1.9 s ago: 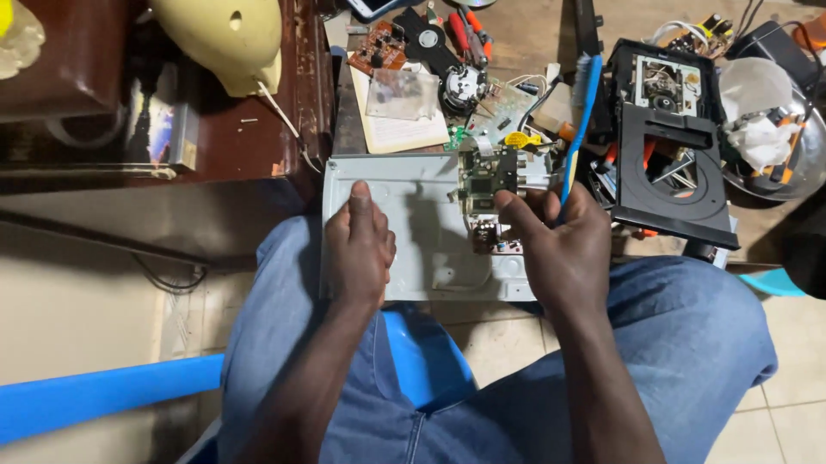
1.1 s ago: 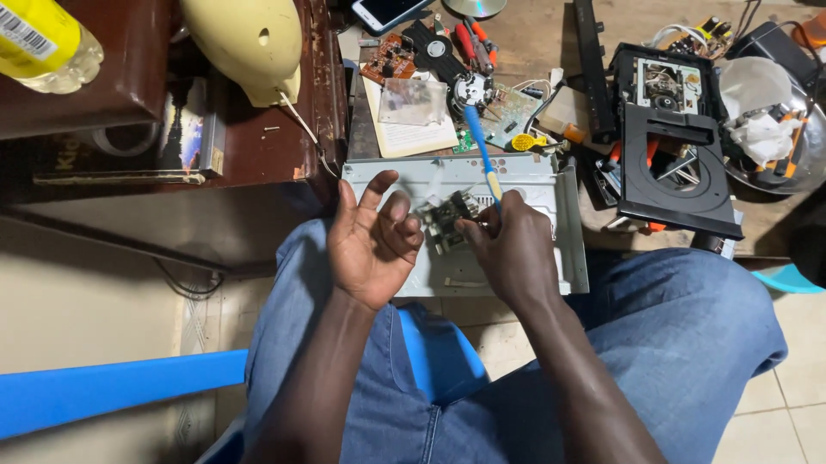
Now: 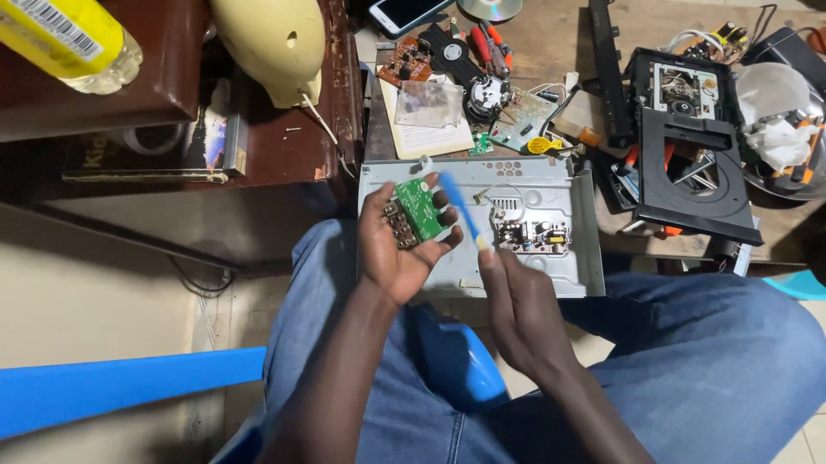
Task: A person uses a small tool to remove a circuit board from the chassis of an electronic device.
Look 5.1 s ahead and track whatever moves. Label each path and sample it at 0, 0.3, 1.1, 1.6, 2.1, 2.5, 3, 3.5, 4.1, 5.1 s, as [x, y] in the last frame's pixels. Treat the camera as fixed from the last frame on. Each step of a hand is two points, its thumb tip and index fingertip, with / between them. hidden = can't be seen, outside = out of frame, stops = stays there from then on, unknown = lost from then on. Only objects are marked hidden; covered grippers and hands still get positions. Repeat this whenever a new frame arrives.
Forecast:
green circuit board with RCA jacks: [414, 213] [442, 224] [396, 206] [414, 214] [419, 225] [404, 218] [433, 236] [431, 235] [457, 249] [437, 235]
blue toothbrush: [472, 229] [450, 242] [427, 271] [431, 264] [425, 259] [469, 355] [448, 285] [443, 290] [456, 288] [458, 292]
left hand: [392, 185]/[436, 177] [416, 187]/[464, 195] [360, 170]/[413, 178] [379, 178]/[427, 187] [385, 191]/[431, 200] [352, 182]/[418, 189] [411, 198]/[438, 215] [409, 202]/[436, 209] [434, 212]/[448, 198] [424, 203]/[434, 214]
right hand: [489, 253]/[490, 296] [466, 271]/[464, 301] [449, 297]/[461, 333] [446, 291]/[448, 324] [435, 295]/[435, 312] [479, 387]/[489, 434] [456, 326]/[455, 339] [447, 325]/[445, 338] [460, 324]/[459, 354] [465, 328]/[468, 357]

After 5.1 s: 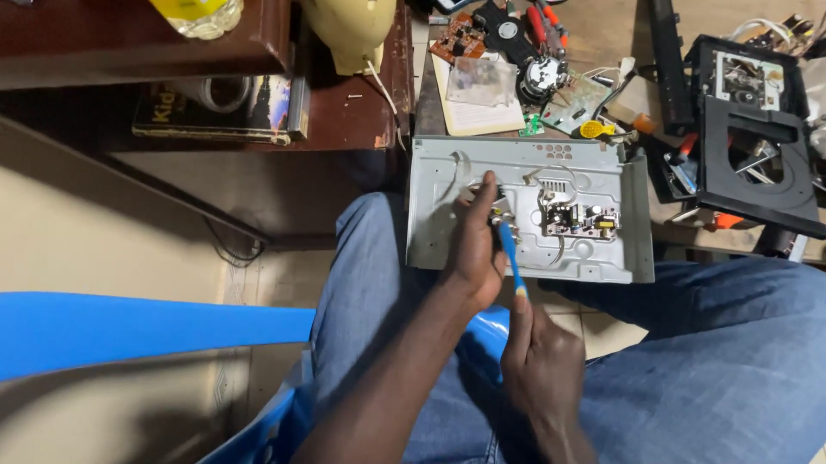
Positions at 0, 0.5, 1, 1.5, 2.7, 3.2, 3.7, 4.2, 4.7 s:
green circuit board with RCA jacks: [501, 210] [508, 218] [508, 223] [511, 224] [506, 224] [509, 229] [515, 238] stops
blue toothbrush: [514, 269] [517, 266] [507, 252] [524, 259] [537, 245] [507, 267] [541, 246] [513, 257] [535, 249]
left hand: [492, 177]/[496, 189] [485, 179]/[502, 190] [484, 178]/[502, 207] [511, 181]/[539, 187] [492, 186]/[541, 187] [493, 185]/[547, 192] [504, 191]/[555, 205] [501, 188]/[552, 211] [497, 189]/[549, 207]
right hand: [521, 304]/[519, 333] [524, 301]/[523, 330] [517, 288]/[515, 298] [532, 291]/[538, 345] [541, 260]/[536, 317] [513, 283]/[504, 336] [549, 264]/[533, 314] [519, 276]/[508, 324] [536, 281]/[535, 279]

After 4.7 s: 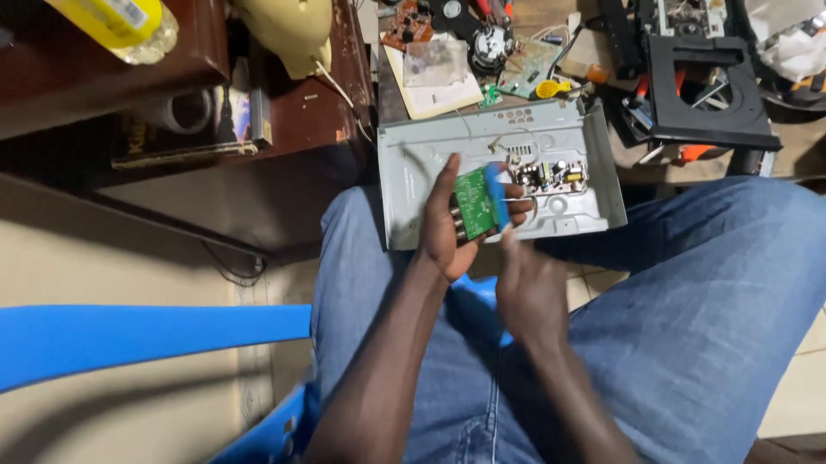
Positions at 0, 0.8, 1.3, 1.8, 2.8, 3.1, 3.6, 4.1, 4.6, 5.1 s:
green circuit board with RCA jacks: [475, 204] [453, 190] [449, 192] [449, 185] [438, 182] [466, 191] [445, 188] [468, 196] [460, 195] [450, 181]
blue toothbrush: [501, 209] [466, 241] [490, 218] [471, 227] [472, 258] [470, 218] [467, 251] [469, 219] [470, 240] [485, 244]
left hand: [452, 157]/[507, 167] [423, 153]/[479, 154] [417, 155]/[474, 155] [413, 152]/[473, 152] [404, 141]/[455, 154] [439, 147]/[481, 167] [410, 148]/[462, 165] [437, 151]/[481, 172] [421, 151]/[473, 172] [422, 148]/[430, 139]
right hand: [506, 238]/[506, 237] [471, 259]/[479, 305] [498, 247]/[501, 269] [481, 259]/[491, 285] [482, 286]/[493, 328] [478, 249]/[472, 260] [477, 281]/[486, 323] [474, 240]/[478, 283] [478, 271]/[481, 304] [500, 276]/[513, 320]

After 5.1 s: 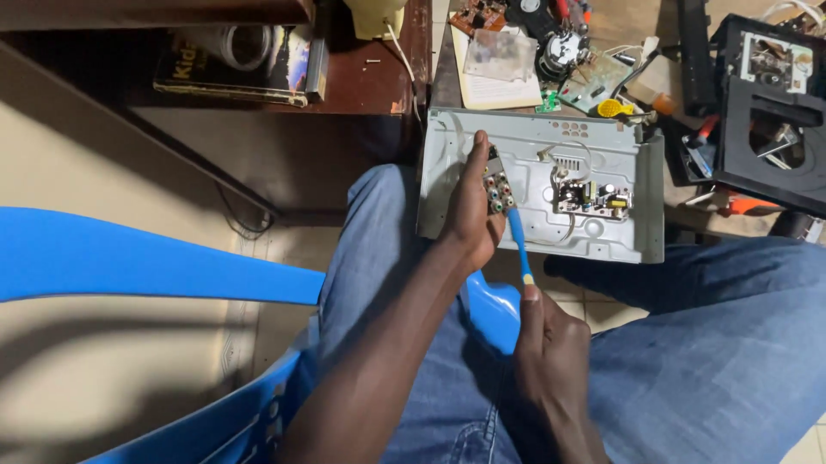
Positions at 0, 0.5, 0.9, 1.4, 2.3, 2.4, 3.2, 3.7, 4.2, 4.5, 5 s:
green circuit board with RCA jacks: [498, 182] [521, 200] [502, 186] [554, 168] [579, 92] [576, 71] [517, 86] [510, 93] [538, 100] [538, 107] [504, 149]
blue toothbrush: [523, 254] [526, 228] [543, 250] [665, 126] [664, 98] [637, 101] [540, 113] [537, 133] [557, 125] [581, 131] [543, 163]
left hand: [483, 141]/[484, 134] [513, 155]/[523, 155] [491, 139]/[497, 134] [552, 183]/[517, 172] [567, 68]/[570, 72] [560, 55]/[559, 59] [503, 62]/[506, 76] [497, 67]/[507, 75] [534, 76]/[526, 87] [527, 84]/[518, 90] [490, 143]/[493, 128]
right hand: [532, 289]/[535, 336] [531, 263]/[516, 271] [543, 286]/[547, 335] [570, 198]/[594, 180] [658, 142]/[629, 185] [649, 138]/[624, 189] [546, 143]/[550, 193] [541, 164]/[540, 209] [559, 159]/[562, 209] [588, 163]/[599, 219] [553, 194]/[556, 192]

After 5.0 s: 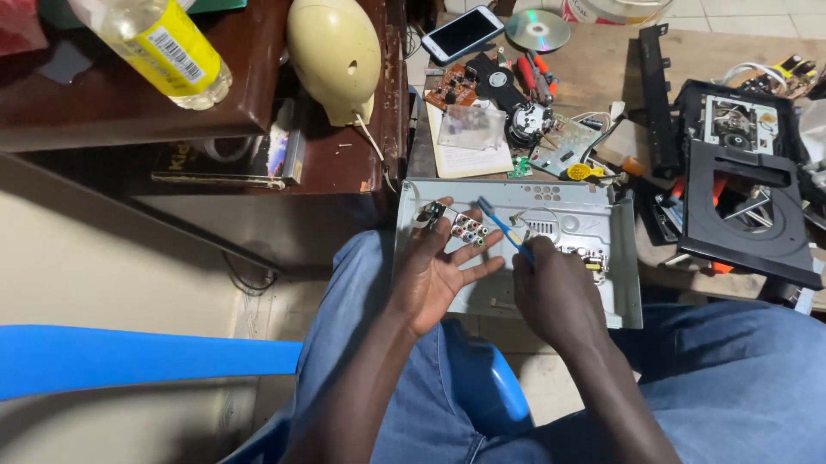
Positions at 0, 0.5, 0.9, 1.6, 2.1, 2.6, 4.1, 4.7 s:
green circuit board with RCA jacks: [461, 226] [442, 227] [452, 234] [478, 235] [483, 243] [472, 237] [468, 257] [457, 246]
blue toothbrush: [507, 232] [512, 211] [519, 235] [468, 260] [491, 254] [525, 225] [530, 225] [558, 209]
left hand: [445, 222]/[452, 205] [428, 206]/[434, 223] [442, 218]/[442, 232] [473, 224]/[466, 229] [476, 232]/[478, 239] [463, 217]/[470, 227] [473, 252]/[464, 226] [451, 238]/[456, 220]
right hand: [517, 263]/[523, 259] [530, 239]/[526, 295] [535, 271]/[531, 302] [471, 270]/[476, 258] [465, 268]/[472, 252] [489, 257]/[495, 245] [515, 257]/[516, 257] [560, 241]/[555, 232]

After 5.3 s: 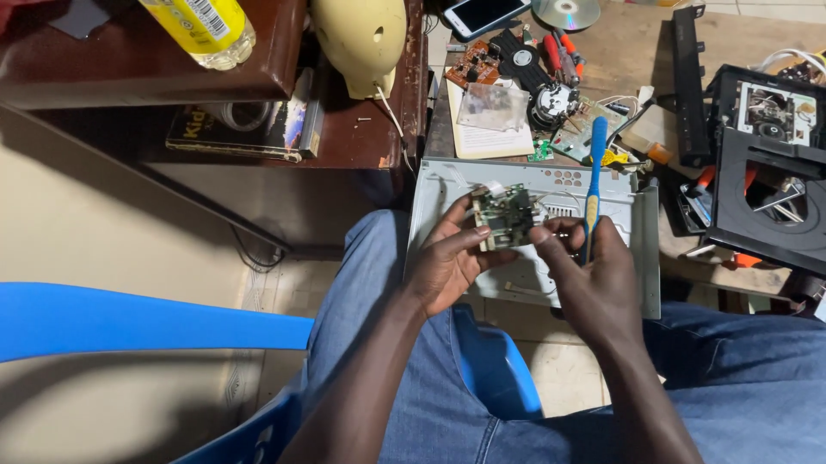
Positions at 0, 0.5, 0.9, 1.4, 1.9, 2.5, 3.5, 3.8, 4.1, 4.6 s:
green circuit board with RCA jacks: [506, 217] [510, 226] [484, 215] [503, 199] [609, 111] [596, 127] stops
blue toothbrush: [594, 189] [594, 194] [678, 190] [689, 187] [770, 182] [712, 178] [639, 200] [649, 202] [511, 211] [488, 207]
left hand: [490, 226]/[492, 191] [496, 199]/[511, 199] [485, 217]/[486, 196] [504, 210]/[490, 177] [611, 122]/[586, 85] [588, 198]/[570, 182] [544, 279]/[549, 258] [541, 264]/[550, 260] [514, 230]/[519, 222] [491, 207]/[498, 206]
right hand: [540, 231]/[570, 246] [532, 239]/[569, 253] [603, 231]/[635, 254] [633, 222]/[650, 255] [691, 213]/[700, 240] [658, 230]/[682, 245] [598, 262]/[632, 260] [611, 241]/[638, 255] [508, 253]/[519, 229] [325, 441]/[311, 406]

